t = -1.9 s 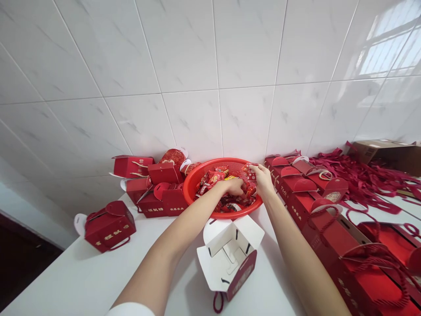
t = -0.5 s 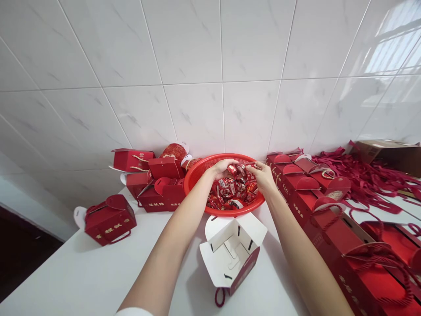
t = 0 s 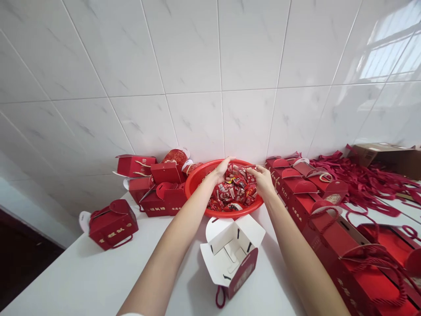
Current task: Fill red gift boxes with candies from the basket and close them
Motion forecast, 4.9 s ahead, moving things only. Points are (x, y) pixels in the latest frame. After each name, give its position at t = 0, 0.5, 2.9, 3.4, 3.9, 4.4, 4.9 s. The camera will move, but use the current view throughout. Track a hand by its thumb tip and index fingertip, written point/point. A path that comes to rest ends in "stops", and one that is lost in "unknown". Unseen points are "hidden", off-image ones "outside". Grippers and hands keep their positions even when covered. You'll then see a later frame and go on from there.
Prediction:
red gift box with rope handles: (233, 259) (233, 259) (236, 275) (238, 279) (244, 285) (240, 281) (238, 308)
handful of red wrapped candies: (249, 174) (246, 171) (238, 261) (238, 261) hidden hidden hidden
left hand: (238, 157)/(238, 168) (243, 206)/(242, 205) (216, 282)/(207, 269) (213, 283)/(232, 241) (234, 268)/(242, 249) (233, 278)/(235, 250) (227, 272)/(223, 234)
right hand: (246, 168)/(248, 167) (245, 166)/(246, 165) (256, 289)/(247, 248) outside/(263, 309) (256, 283)/(252, 259) (244, 252)/(245, 254) (262, 262)/(268, 255)

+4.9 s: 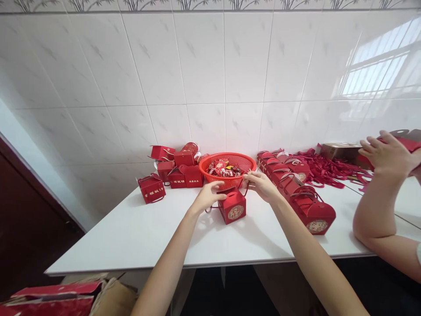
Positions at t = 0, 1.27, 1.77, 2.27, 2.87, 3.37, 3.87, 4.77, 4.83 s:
red gift box with rope handles: (232, 205) (266, 162) (292, 171) (311, 178) stops
red gift box with rope handles: (152, 189) (152, 189) (152, 189) (152, 189) (156, 189) (169, 191) (221, 200) (226, 216) (226, 217)
left hand: (227, 194)/(225, 183) (248, 182)/(248, 166) (230, 206)/(232, 201) (216, 197)/(218, 192) (155, 172)/(154, 169) (157, 186)/(158, 187) (218, 184)/(220, 185) (216, 194)/(222, 194) (216, 195)/(223, 194)
right hand: (242, 175)/(247, 181) (278, 134)/(276, 132) unknown

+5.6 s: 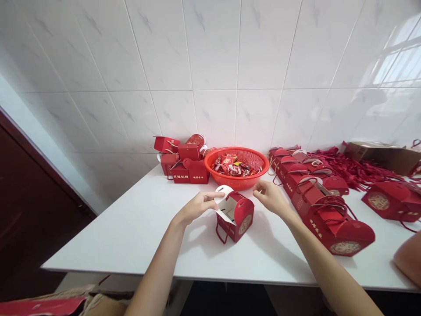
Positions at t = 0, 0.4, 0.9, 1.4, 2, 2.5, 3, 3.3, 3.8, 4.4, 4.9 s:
red gift box with rope handles: (235, 217) (238, 217) (237, 212) (239, 213) (238, 206) stops
left hand: (217, 207)/(228, 196) (220, 210)/(231, 197) (218, 211)/(227, 195) (223, 214)/(233, 195) (227, 204)/(231, 186) (230, 170)/(231, 171) (233, 185)/(236, 183) (232, 183)/(234, 184) (239, 156)/(239, 158) (237, 158)/(242, 160) (233, 159)/(241, 156)
right hand: (254, 191)/(253, 195) (248, 193)/(245, 197) (261, 188)/(258, 186) (239, 197)/(235, 190) (245, 209)/(239, 195) (244, 155)/(242, 157) (238, 165)/(238, 166) (236, 164)/(237, 164) (240, 152)/(238, 157) (236, 162)/(237, 160) (240, 159)/(243, 157)

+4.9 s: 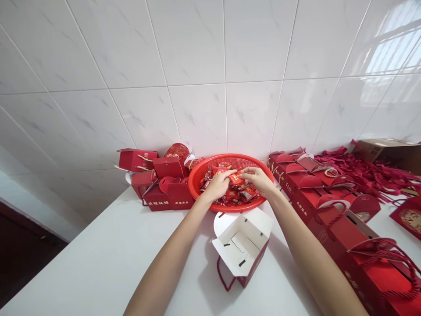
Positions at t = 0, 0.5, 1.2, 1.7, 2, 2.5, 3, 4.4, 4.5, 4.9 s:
handful of red and yellow wrapped candies: (236, 179) (238, 179) (244, 175) (243, 174) (243, 175) (238, 176) (232, 170) (242, 169) stops
left hand: (228, 177)/(238, 170) (233, 188)/(239, 183) (222, 209)/(223, 203) (223, 208)/(219, 200) (221, 199)/(219, 195) (227, 189)/(222, 186) (230, 171)/(228, 164) (218, 195)/(219, 196) (219, 196)/(220, 196) (224, 197)/(219, 197)

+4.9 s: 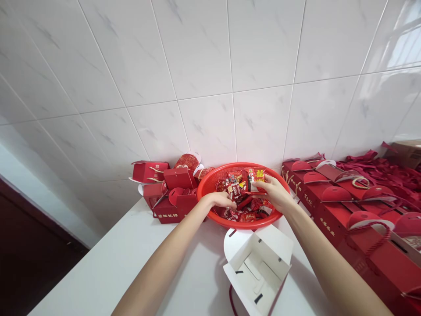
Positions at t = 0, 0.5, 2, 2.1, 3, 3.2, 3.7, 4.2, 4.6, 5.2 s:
left hand: (235, 210)/(230, 209) (235, 203)/(238, 200) (241, 186)/(240, 188) (242, 185)/(239, 189) (234, 207)/(235, 204) (237, 217)/(236, 201) (237, 220)/(237, 204) (244, 198)/(239, 196) (243, 188)/(237, 191) (240, 180)/(229, 186)
right hand: (251, 183)/(253, 180) (251, 182)/(254, 179) (244, 192)/(244, 187) (243, 192)/(243, 188) (248, 183)/(249, 181) (249, 182)/(250, 180) (249, 182)/(250, 180) (251, 181)/(251, 180) (250, 180)/(250, 179) (247, 183)/(247, 183)

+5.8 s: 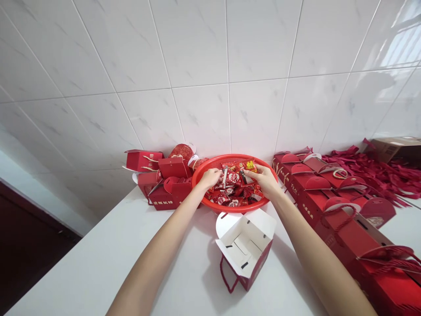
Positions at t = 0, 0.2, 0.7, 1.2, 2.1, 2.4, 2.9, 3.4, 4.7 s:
handful of red and yellow wrapped candies: (249, 170) (255, 165) (256, 165) (254, 167) (252, 169) (251, 168) (245, 172) (251, 168) (252, 166)
left hand: (224, 174)/(224, 181) (224, 196)/(220, 196) (229, 201)/(226, 203) (237, 206)/(231, 208) (235, 183)/(235, 177) (232, 176)/(233, 170) (240, 177)/(234, 182) unknown
right hand: (242, 170)/(243, 168) (248, 165)/(249, 164) (251, 165)/(252, 164) (248, 166)/(249, 166) (247, 167)/(247, 167) (246, 166)/(246, 167) (239, 172)/(241, 168) (243, 168)/(246, 167) (245, 167)/(246, 165)

